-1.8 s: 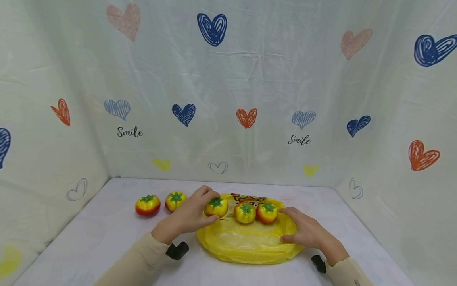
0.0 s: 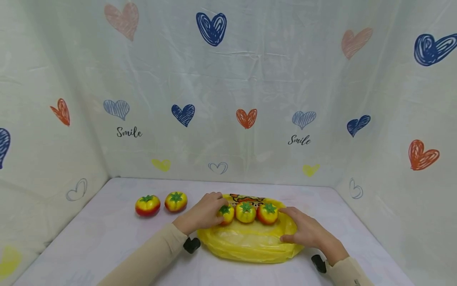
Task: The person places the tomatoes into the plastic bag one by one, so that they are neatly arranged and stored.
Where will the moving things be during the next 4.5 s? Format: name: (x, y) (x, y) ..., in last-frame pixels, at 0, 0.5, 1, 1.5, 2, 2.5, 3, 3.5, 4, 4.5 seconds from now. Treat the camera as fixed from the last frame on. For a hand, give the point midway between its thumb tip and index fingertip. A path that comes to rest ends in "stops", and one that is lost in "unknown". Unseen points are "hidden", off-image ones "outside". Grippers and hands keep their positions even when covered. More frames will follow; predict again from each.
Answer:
left hand: (224, 216) (224, 213) (225, 213) (225, 213) (219, 214) (206, 217) (195, 217) (181, 212) (167, 206) (161, 204)

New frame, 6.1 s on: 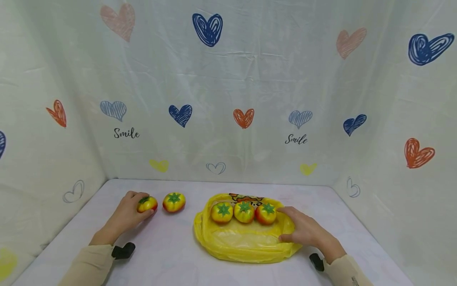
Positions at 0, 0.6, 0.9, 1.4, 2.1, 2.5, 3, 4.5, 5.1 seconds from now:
yellow-red tomato with green top: (146, 205) (153, 199) (160, 197) (179, 201) (216, 212) (235, 223) (248, 230) (260, 232) (259, 231)
left hand: (146, 206) (153, 199) (161, 199) (181, 204) (219, 215) (238, 226) (252, 234) (264, 236) (262, 234)

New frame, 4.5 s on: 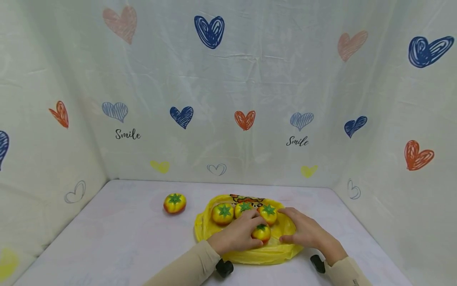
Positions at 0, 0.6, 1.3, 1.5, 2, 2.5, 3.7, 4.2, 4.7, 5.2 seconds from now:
yellow-red tomato with green top: (175, 203) (175, 203) (175, 203) (175, 203) (175, 203) (175, 203) (176, 203) (176, 203) (177, 204) (185, 203)
left hand: (265, 238) (263, 235) (241, 226) (232, 223) (207, 216) (184, 206) (176, 204) (176, 204) (177, 204) (185, 205)

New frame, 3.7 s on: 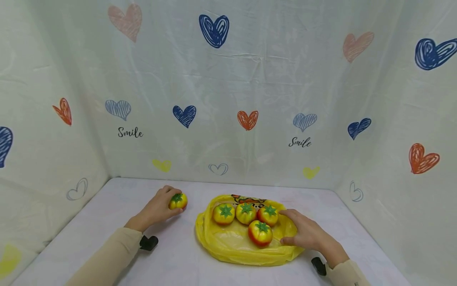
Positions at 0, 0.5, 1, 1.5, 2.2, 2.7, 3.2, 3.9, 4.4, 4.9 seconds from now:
yellow-red tomato with green top: (178, 202) (178, 202) (179, 203) (186, 202) (203, 202) (218, 210) (230, 226) (237, 233) stops
left hand: (178, 203) (177, 203) (178, 204) (187, 205) (204, 204) (220, 214) (233, 230) (240, 237) stops

